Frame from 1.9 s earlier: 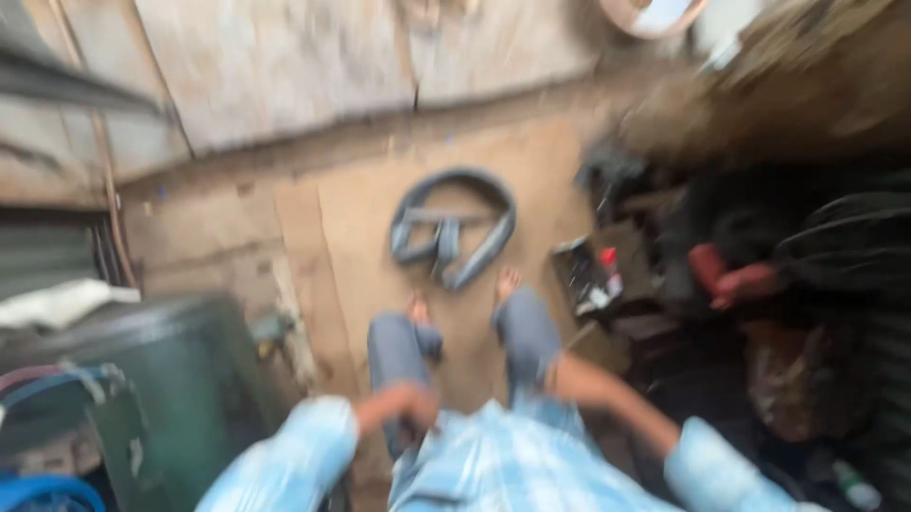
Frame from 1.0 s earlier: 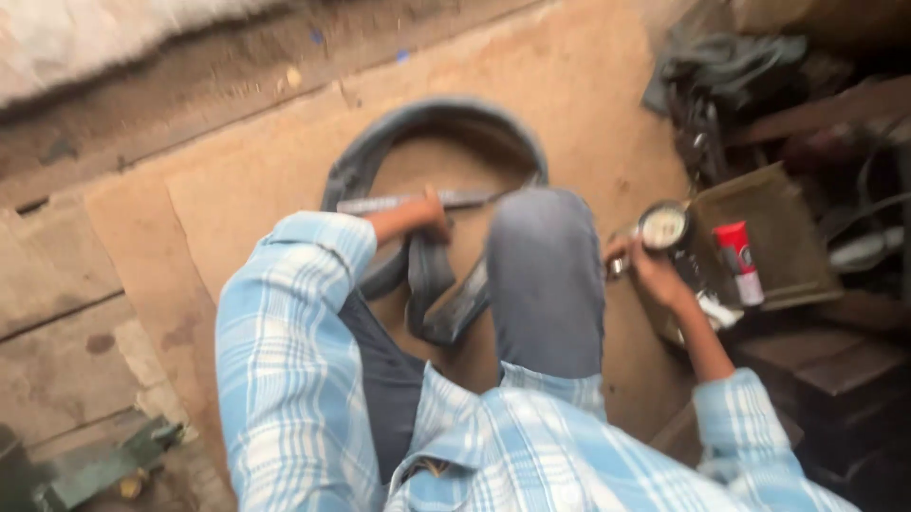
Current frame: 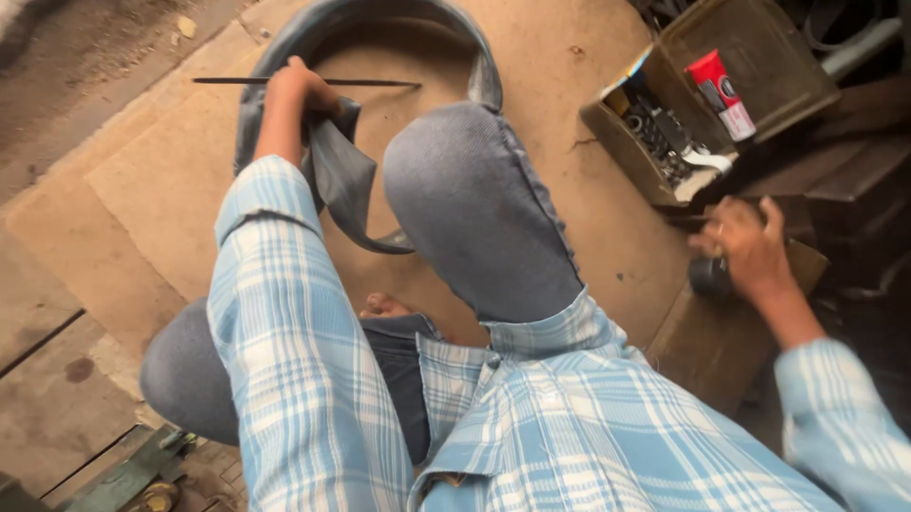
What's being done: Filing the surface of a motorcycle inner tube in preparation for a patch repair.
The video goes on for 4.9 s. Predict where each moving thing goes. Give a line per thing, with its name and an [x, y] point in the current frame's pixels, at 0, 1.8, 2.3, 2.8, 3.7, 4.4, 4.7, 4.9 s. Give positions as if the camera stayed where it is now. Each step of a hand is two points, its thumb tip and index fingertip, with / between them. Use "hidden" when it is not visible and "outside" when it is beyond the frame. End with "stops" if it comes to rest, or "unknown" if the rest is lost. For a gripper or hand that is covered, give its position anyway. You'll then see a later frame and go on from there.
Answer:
grey rubber inner tube: [339, 154] [259, 73] [249, 17] [256, 122] [339, 149] [337, 213] [337, 274] [327, 281]
long metal file: [306, 81] [304, 168] [304, 168] [304, 168] [304, 168] [304, 168] [304, 168] [298, 132]
black tyre pressure gauge: [710, 273] hidden hidden [252, 387] [749, 299] [687, 355] stops
left hand: [344, 112]/[293, 64] [269, 55]/[246, 24] [197, 21]/[193, 17] [281, 124]/[239, 115] [330, 127]/[321, 109] [369, 247]/[354, 203] [387, 301]/[386, 274] [305, 230]/[344, 227]

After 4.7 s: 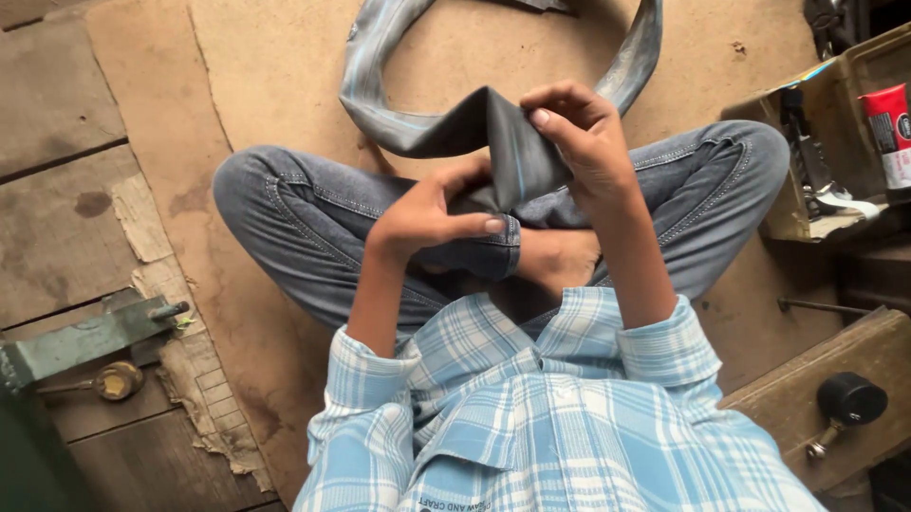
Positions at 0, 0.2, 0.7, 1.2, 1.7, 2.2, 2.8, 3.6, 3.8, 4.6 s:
grey rubber inner tube: [505, 135] [484, 148] [469, 115] [436, 73] [477, 105] [493, 157] [469, 100] [464, 74] [472, 66] [486, 106]
long metal file: [538, 3] outside outside outside [597, 78] [554, 126] [577, 115] [578, 143] [565, 152] [548, 50]
left hand: [499, 224]/[511, 195] [460, 107]/[487, 131] [448, 73]/[452, 74] [418, 36]/[417, 17] [452, 66]/[449, 55] [504, 185]/[490, 182] [447, 69]/[459, 69] [458, 103]/[467, 78] [468, 90]/[469, 59] [518, 134]/[521, 115]
right hand: [539, 116]/[532, 103] [505, 142]/[494, 132] [486, 15]/outside [516, 35]/[516, 60] [630, 141]/[588, 149] [577, 231]/[559, 200] [578, 231]/[579, 210] [591, 232]/[585, 211] [581, 251]/[569, 215] [576, 175]/[557, 210]

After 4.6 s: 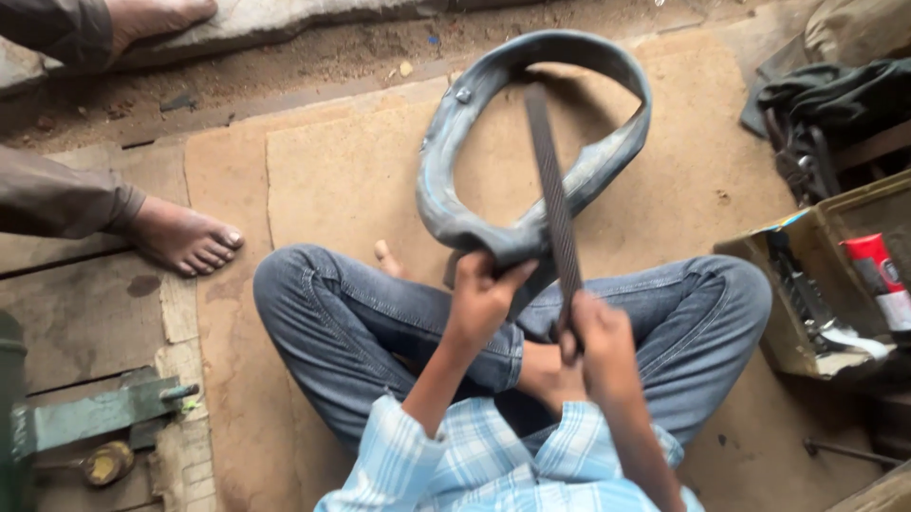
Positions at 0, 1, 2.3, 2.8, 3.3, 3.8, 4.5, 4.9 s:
grey rubber inner tube: [505, 239] [507, 232] [475, 235] [506, 243] [507, 252] [489, 246] [497, 258] [472, 228]
long metal file: [554, 202] [551, 226] [512, 239] [563, 200] [532, 200] [514, 236] [519, 210] [528, 282]
left hand: [531, 261]/[533, 247] [522, 262]/[526, 247] [484, 261]/[489, 244] [506, 267]/[511, 250] [511, 275]/[512, 257] [505, 281]/[510, 262] [507, 282]/[507, 263] [479, 253]/[479, 232]
right hand: [580, 297]/[565, 327] [574, 311]/[565, 345] [550, 326]/[553, 354] [571, 279]/[561, 316] [555, 278]/[554, 314] [540, 320]/[545, 337] [546, 300]/[546, 330] [566, 363]/[564, 384]

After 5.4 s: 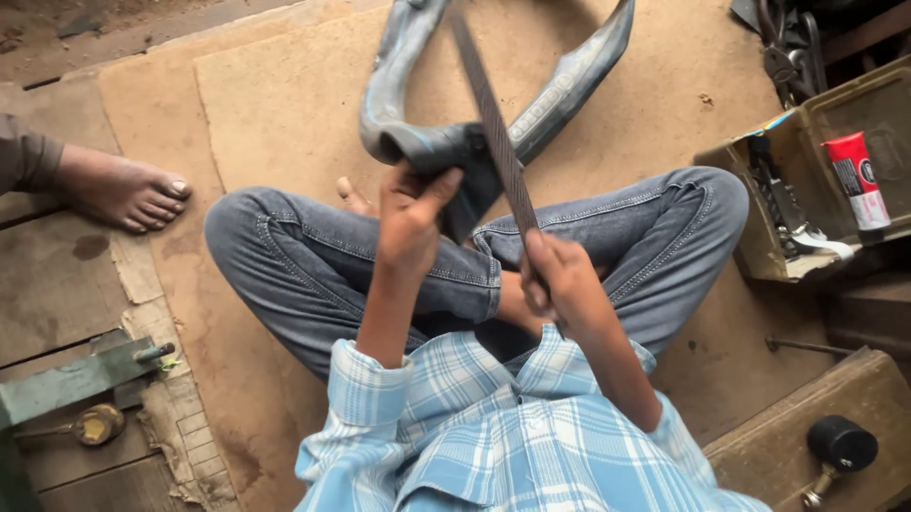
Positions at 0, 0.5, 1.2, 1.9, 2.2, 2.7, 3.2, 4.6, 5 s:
grey rubber inner tube: [455, 145] [489, 176] [456, 153] [421, 153] [458, 174] [427, 154] [418, 146] [503, 180] [459, 152]
long metal file: [498, 142] [522, 143] [507, 165] [490, 207] [492, 170] [486, 242] [499, 217] [553, 98] [518, 179]
left hand: [455, 175]/[455, 151] [496, 210]/[497, 197] [463, 180]/[464, 161] [436, 171]/[443, 156] [480, 202]/[485, 185] [425, 182]/[427, 167] [438, 172]/[440, 157] [520, 217]/[528, 198] [474, 175]/[482, 158]
right hand: [535, 238]/[529, 273] [557, 205]/[545, 252] [555, 256]/[553, 289] [544, 286]/[545, 311] [528, 269]/[528, 293] [535, 309]/[540, 333] [553, 290]/[554, 310] [566, 215]/[557, 249] [550, 271]/[546, 294]

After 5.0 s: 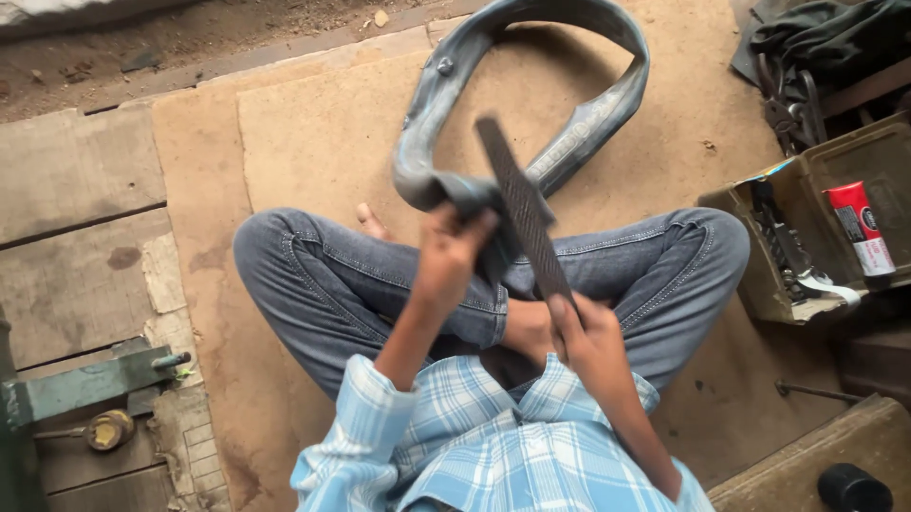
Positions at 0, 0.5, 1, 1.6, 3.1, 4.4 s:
long metal file: [524, 216] [521, 229] [548, 189] [535, 190] [529, 237] [511, 213]
left hand: [483, 211]/[491, 197] [478, 199]/[480, 181] [483, 209]/[480, 187] [498, 215]/[495, 196] [477, 214]/[476, 188] [477, 232]/[475, 202]
right hand: [555, 303]/[551, 326] [555, 315]/[552, 335] [574, 280]/[570, 319] [568, 274]/[564, 309] [559, 312]/[556, 321] [553, 299]/[544, 320]

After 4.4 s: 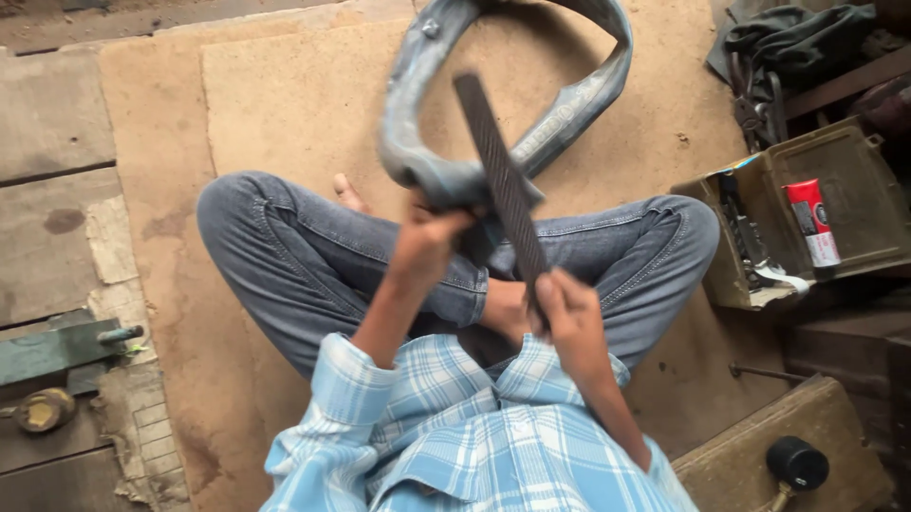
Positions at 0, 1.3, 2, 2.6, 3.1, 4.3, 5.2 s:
grey rubber inner tube: [463, 181] [479, 194] [474, 166] [470, 149] [500, 171] [463, 166] [486, 200]
long metal file: [504, 192] [520, 178] [533, 203] [537, 207] [560, 144] [534, 220] [524, 190]
left hand: [467, 210]/[467, 179] [495, 211]/[499, 205] [491, 193]/[494, 173] [501, 168]/[504, 150] [513, 205]/[513, 189] [483, 196]/[489, 176] [495, 221]/[498, 202]
right hand: [542, 282]/[531, 304] [552, 288]/[560, 246] [559, 309]/[570, 268] [571, 315]/[582, 276] [570, 238]/[572, 198] [582, 313]/[585, 274] [562, 295]/[571, 258]

